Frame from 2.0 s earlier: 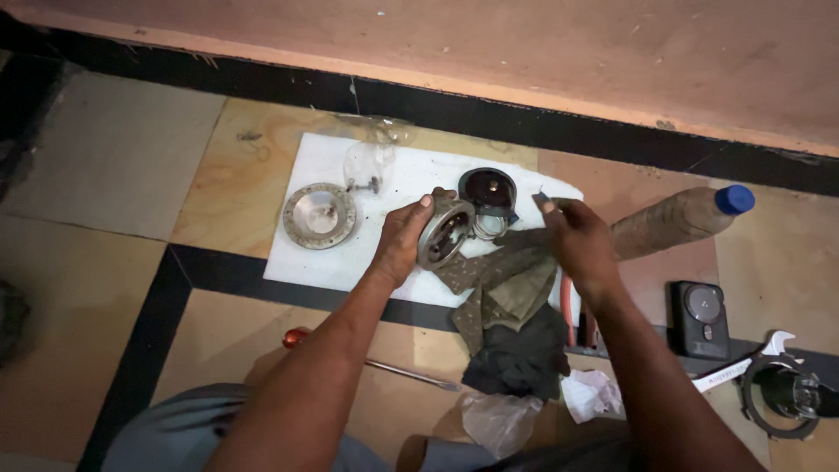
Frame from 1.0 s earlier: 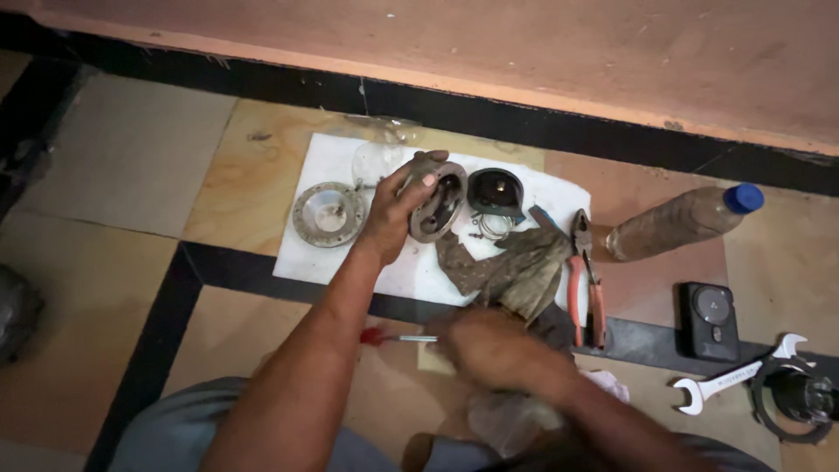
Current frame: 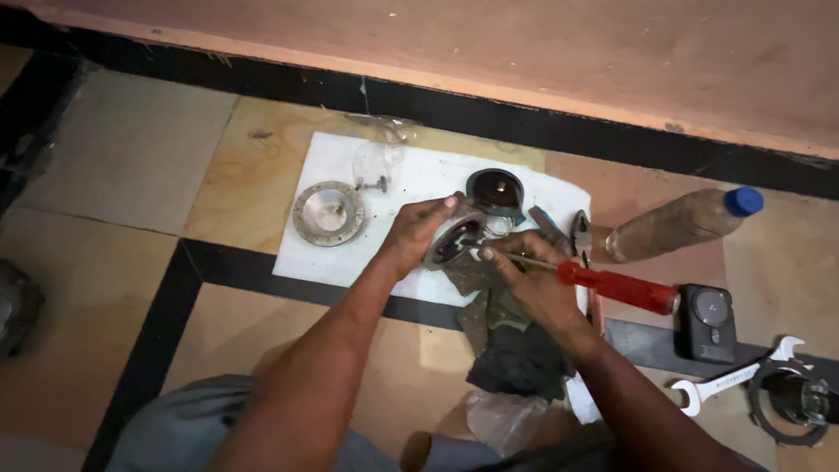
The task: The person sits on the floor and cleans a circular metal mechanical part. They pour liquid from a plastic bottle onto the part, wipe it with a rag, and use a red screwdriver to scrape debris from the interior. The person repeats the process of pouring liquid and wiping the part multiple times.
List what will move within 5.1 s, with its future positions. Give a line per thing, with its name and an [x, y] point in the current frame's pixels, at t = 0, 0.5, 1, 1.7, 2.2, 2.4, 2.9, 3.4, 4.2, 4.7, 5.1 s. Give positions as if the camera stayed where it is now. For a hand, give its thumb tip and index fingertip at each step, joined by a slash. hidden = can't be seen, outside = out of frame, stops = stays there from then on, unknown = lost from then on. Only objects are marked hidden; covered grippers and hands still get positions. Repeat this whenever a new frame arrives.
red-handled screwdriver: [577, 275] [555, 277] [549, 284] [540, 280] [539, 282] [535, 284] [532, 296] [527, 289] [533, 286] [542, 271] [544, 276]
right hand: [486, 259]/[498, 259] [475, 265]/[483, 269] [468, 263]/[475, 268] [464, 254]/[473, 259] [468, 256]/[477, 259] [466, 255]/[475, 258] [464, 255]/[472, 256] [462, 253]/[471, 254] [466, 255]/[475, 260] stops

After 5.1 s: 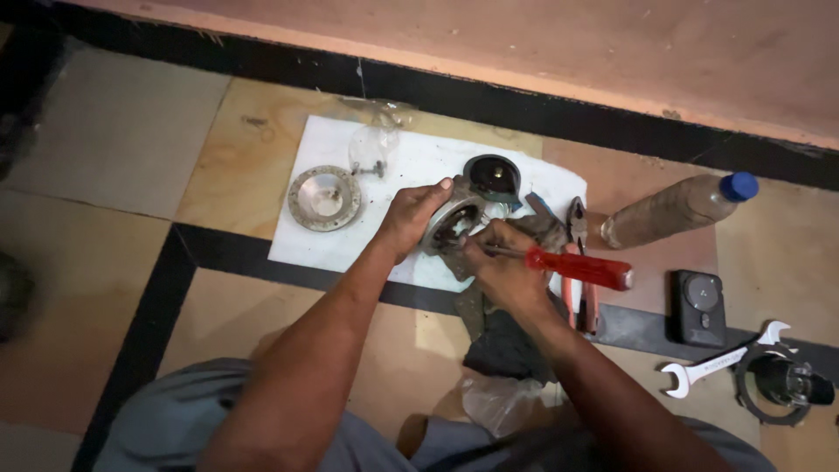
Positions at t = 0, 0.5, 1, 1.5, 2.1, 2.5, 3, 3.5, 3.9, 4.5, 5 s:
red-handled screwdriver: [541, 260] [533, 258] [533, 266] [536, 266] [551, 281] [546, 283] [549, 282] [541, 292] [544, 290] [556, 278] [540, 289]
right hand: [461, 242]/[470, 250] [459, 242]/[468, 249] [460, 242]/[465, 246] [464, 245]/[470, 246] [476, 248]/[483, 247] [481, 247]/[484, 249] [476, 249]/[487, 249] [475, 255]/[490, 260] [476, 251]/[488, 255] [483, 249]/[485, 243] [478, 251]/[482, 245]

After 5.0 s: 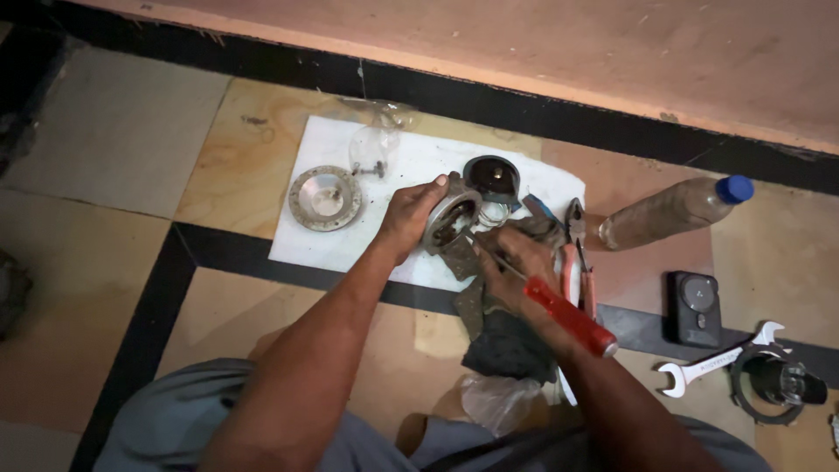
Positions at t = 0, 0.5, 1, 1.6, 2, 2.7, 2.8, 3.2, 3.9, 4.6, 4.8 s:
round metal housing with dark interior: [452, 219] [449, 219] [451, 221] [449, 221] [451, 221] [450, 222] [450, 222] [449, 223] [448, 219] [446, 218] [433, 209]
red-handled screwdriver: [540, 291] [541, 289] [519, 297] [521, 292] [514, 301] [532, 285] [522, 292] [534, 279] [526, 290] [561, 244] [596, 244]
left hand: [443, 180]/[458, 190] [440, 182]/[456, 189] [444, 183]/[461, 195] [439, 180]/[457, 190] [441, 182]/[458, 196] [440, 184]/[456, 188] [441, 182]/[457, 193] [441, 184]/[456, 192] [436, 180]/[454, 191] [430, 175]/[452, 184] [409, 166]/[438, 173]
right hand: [479, 253]/[483, 247] [476, 250]/[484, 252] [470, 251]/[481, 250] [461, 253]/[473, 253] [473, 254]/[472, 251] [471, 248]/[471, 242] [464, 250]/[467, 247] [468, 245]/[472, 244] [463, 253]/[468, 250] [498, 222]/[505, 235] [529, 234]/[525, 233]

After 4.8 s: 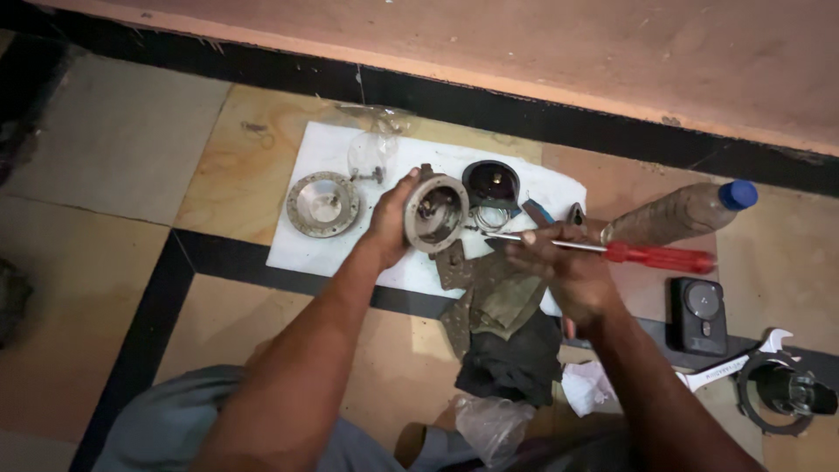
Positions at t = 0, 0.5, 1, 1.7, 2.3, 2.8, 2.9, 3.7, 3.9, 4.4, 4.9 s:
round metal housing with dark interior: [435, 212] [418, 256] [426, 264] [442, 230] [449, 236] [454, 229] stops
red-handled screwdriver: [600, 249] [571, 266] [598, 255] [644, 246] [546, 291] [553, 270] [544, 279] [545, 272] [546, 278] [547, 262] [542, 282]
left hand: [412, 169]/[441, 176] [436, 207]/[455, 234] [437, 221]/[446, 250] [439, 179]/[461, 197] [449, 194]/[460, 208] [443, 193]/[455, 196] [447, 194]/[456, 206] [443, 195]/[456, 201] stops
right hand: [532, 238]/[528, 237] [498, 260]/[496, 257] [525, 271]/[526, 274] [550, 240]/[555, 238] [473, 261]/[479, 266] [474, 251]/[476, 256] [474, 246]/[475, 251] [474, 256]/[482, 261] [473, 254]/[477, 258] [471, 249]/[477, 258] [471, 257]/[476, 263]

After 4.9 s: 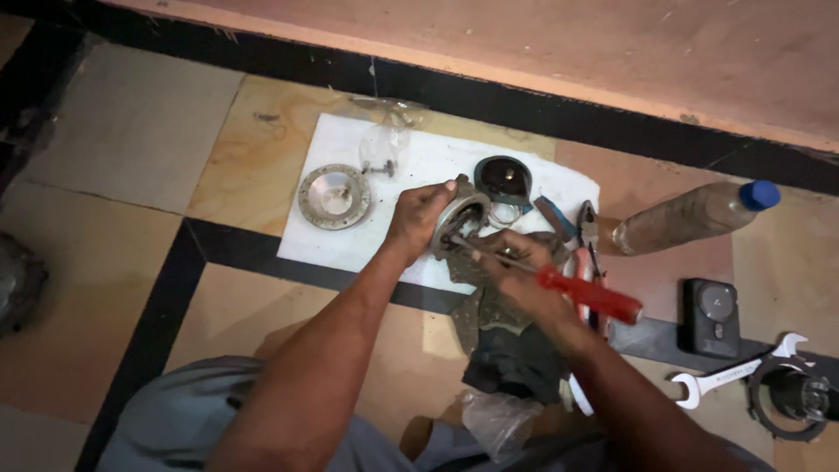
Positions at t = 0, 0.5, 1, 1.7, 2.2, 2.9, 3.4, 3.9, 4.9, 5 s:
red-handled screwdriver: [548, 278] [570, 258] [543, 276] [548, 267] [543, 277] [540, 273] [531, 286] [535, 292] [558, 283] [555, 277]
right hand: [478, 252]/[482, 258] [482, 244]/[485, 246] [476, 251]/[480, 252] [477, 247]/[479, 249] [475, 239]/[477, 241] [471, 245]/[473, 243] [477, 252]/[477, 251] [488, 255]/[484, 245] [488, 255]/[485, 246] [483, 253]/[489, 255]

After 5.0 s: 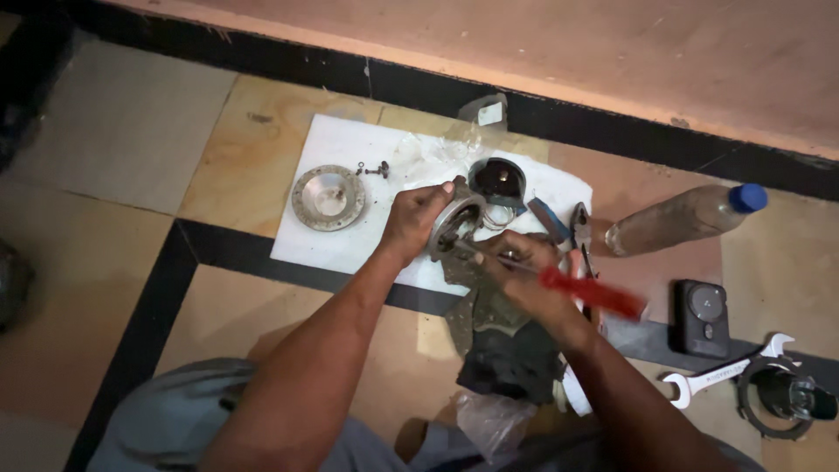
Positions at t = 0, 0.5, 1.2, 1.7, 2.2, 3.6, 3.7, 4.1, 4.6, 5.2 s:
round metal housing with dark interior: [456, 224] [457, 221] [460, 222] [458, 223] [455, 223] [459, 220] [463, 222] [456, 218] [456, 217] [424, 168]
red-handled screwdriver: [552, 278] [553, 282] [547, 286] [547, 288] [549, 285] [559, 279] [548, 293] [555, 297] [525, 265] [495, 243]
left hand: [451, 187]/[461, 198] [450, 187]/[459, 193] [452, 187]/[459, 204] [452, 187]/[458, 205] [450, 187]/[460, 198] [452, 185]/[458, 206] [454, 185]/[457, 203] [446, 181]/[460, 187] [445, 181]/[461, 191] [385, 129]/[417, 126]
right hand: [481, 254]/[486, 256] [487, 255]/[488, 248] [483, 258]/[490, 259] [478, 262]/[484, 264] [479, 263]/[482, 264] [486, 259]/[489, 255] [481, 260]/[489, 259] [503, 260]/[503, 251] [564, 239]/[551, 224] [561, 241]/[563, 229]

